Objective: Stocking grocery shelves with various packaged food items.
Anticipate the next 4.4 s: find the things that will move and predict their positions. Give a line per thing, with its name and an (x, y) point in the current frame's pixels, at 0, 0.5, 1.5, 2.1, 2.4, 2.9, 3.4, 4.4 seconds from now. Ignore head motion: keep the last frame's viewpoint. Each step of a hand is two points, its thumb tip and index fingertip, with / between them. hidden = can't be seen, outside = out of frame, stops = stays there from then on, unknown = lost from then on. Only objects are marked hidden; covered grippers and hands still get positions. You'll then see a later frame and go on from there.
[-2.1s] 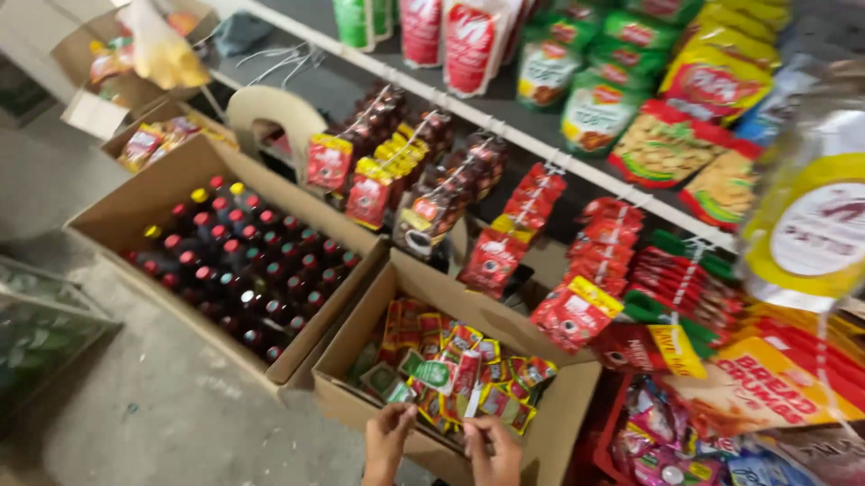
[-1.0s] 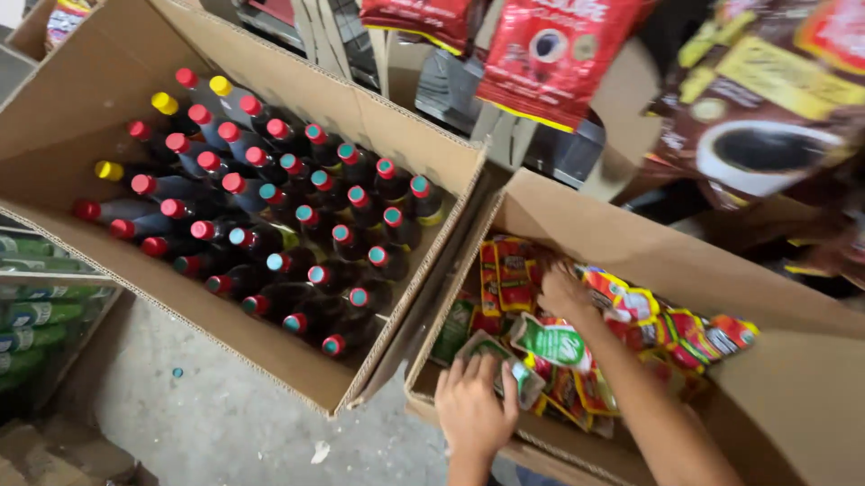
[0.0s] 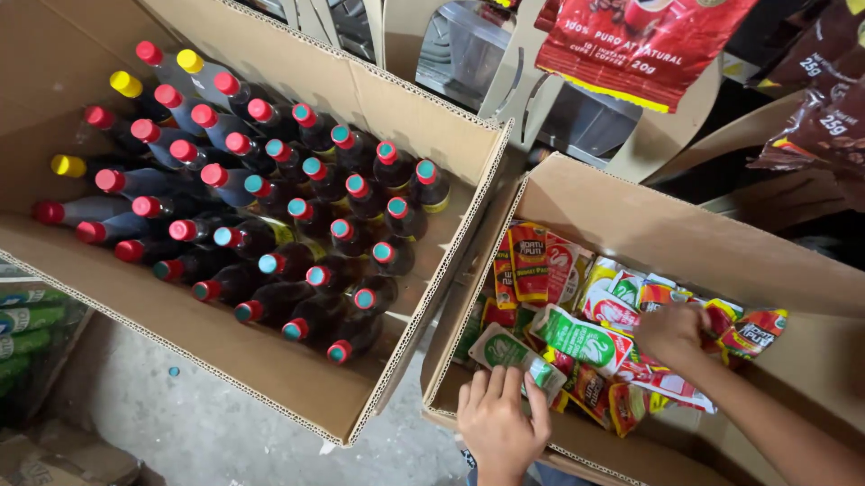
bunch of red and yellow condiment sachets: (662, 324) (666, 326) (694, 315) (687, 326) (693, 333) (672, 349) (663, 337) (678, 360)
left hand: (528, 376)/(523, 383) (526, 378)/(522, 387) (535, 366)/(530, 368) (597, 406)/(588, 348) (599, 396)/(595, 376) (566, 384)/(570, 375) (581, 403)/(577, 413) (587, 412)/(580, 414)
right hand: (636, 321)/(647, 321) (523, 261)/(544, 257) (610, 290)/(614, 264) (652, 386)/(643, 360) (631, 378)/(619, 361) (633, 291)/(634, 291) (655, 302)/(656, 262) (710, 349)/(698, 327)

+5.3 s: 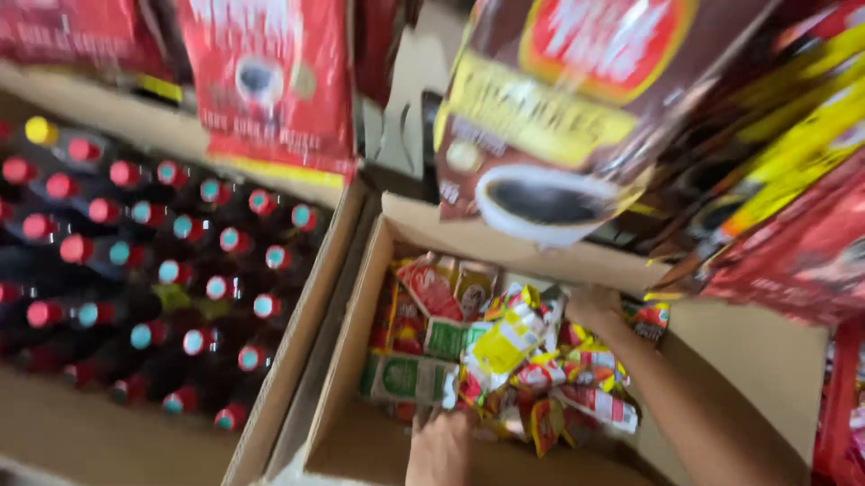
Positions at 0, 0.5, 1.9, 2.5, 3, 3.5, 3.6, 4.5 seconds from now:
yellow and silver fish sauce pouch: (510, 339) (510, 339) (510, 339) (510, 339) (510, 339) (510, 339) (494, 348) (447, 348)
bunch of red and yellow condiment sachets: (561, 371) (556, 370) (560, 370) (553, 382) (572, 378) (564, 376) (568, 375) (528, 355)
left hand: (464, 426)/(464, 423) (460, 415)/(468, 412) (459, 417)/(468, 411) (450, 426)/(462, 423) (468, 426)/(469, 426) (461, 425)/(452, 393) (449, 421)/(439, 401) (420, 392)/(416, 391)
right hand: (569, 302)/(580, 301) (587, 329)/(580, 307) (590, 313)/(602, 313) (593, 344)/(592, 338) (652, 387)/(655, 376) (527, 392)/(531, 367) (498, 364)/(504, 330) (446, 276)/(458, 265)

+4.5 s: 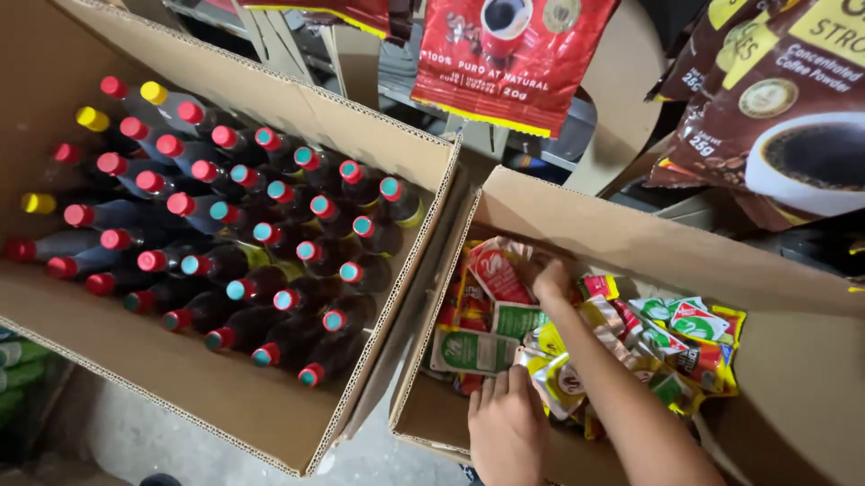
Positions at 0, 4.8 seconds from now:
left hand: (524, 378)/(520, 377) outside
right hand: (529, 265)/(542, 255) outside

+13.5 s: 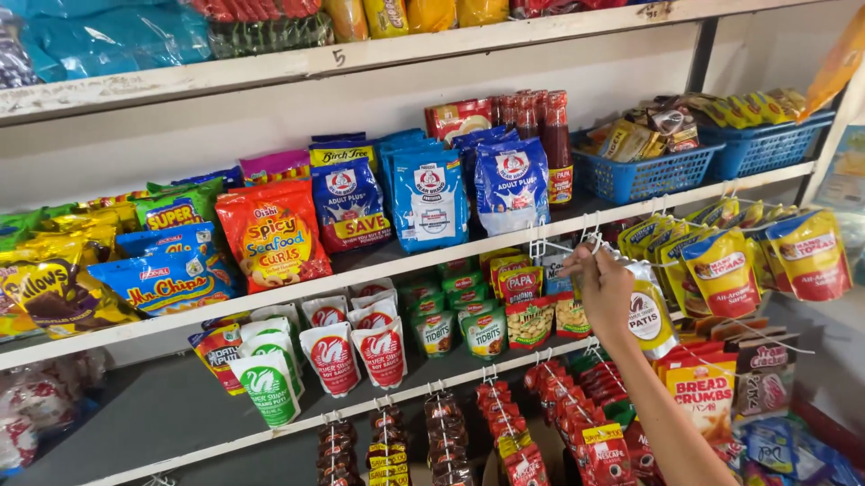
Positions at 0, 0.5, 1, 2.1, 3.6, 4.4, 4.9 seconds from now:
white wire display hook: hidden hidden hidden (488, 386) (453, 273) stops
right hand: (584, 250)/(575, 261) (579, 279)/(570, 281) (559, 434)/(542, 425) (542, 430)/(523, 416) (549, 283)/(578, 274) (538, 232)/(547, 216) (523, 246)/(530, 224)

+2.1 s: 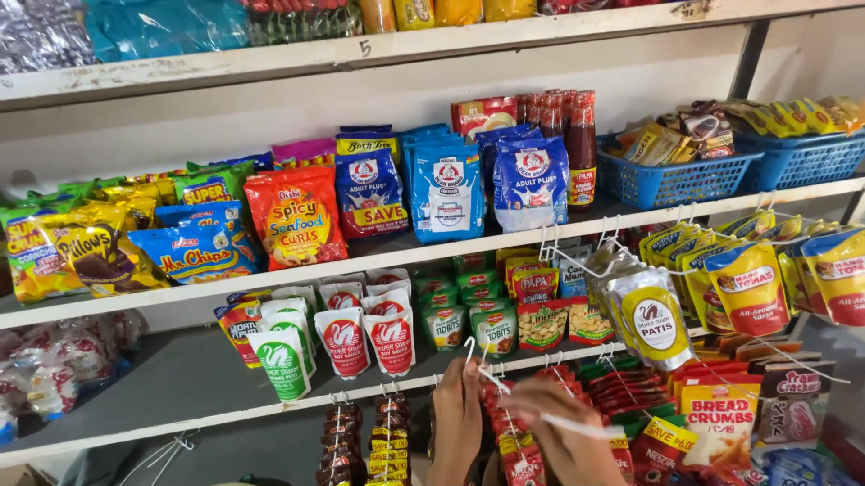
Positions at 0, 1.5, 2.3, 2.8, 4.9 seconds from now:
white wire display hook: (484, 367) (462, 258) stops
white wire display hook: (558, 252) (558, 252) (563, 237) (549, 242) (527, 266)
left hand: (468, 362)/(479, 367) (457, 393)/(460, 377) (445, 407)/(450, 404) (490, 426)/(496, 423) unknown
right hand: (525, 408)/(508, 393) (555, 274)/(585, 267) (551, 225)/(562, 209) (535, 237)/(543, 215) unknown

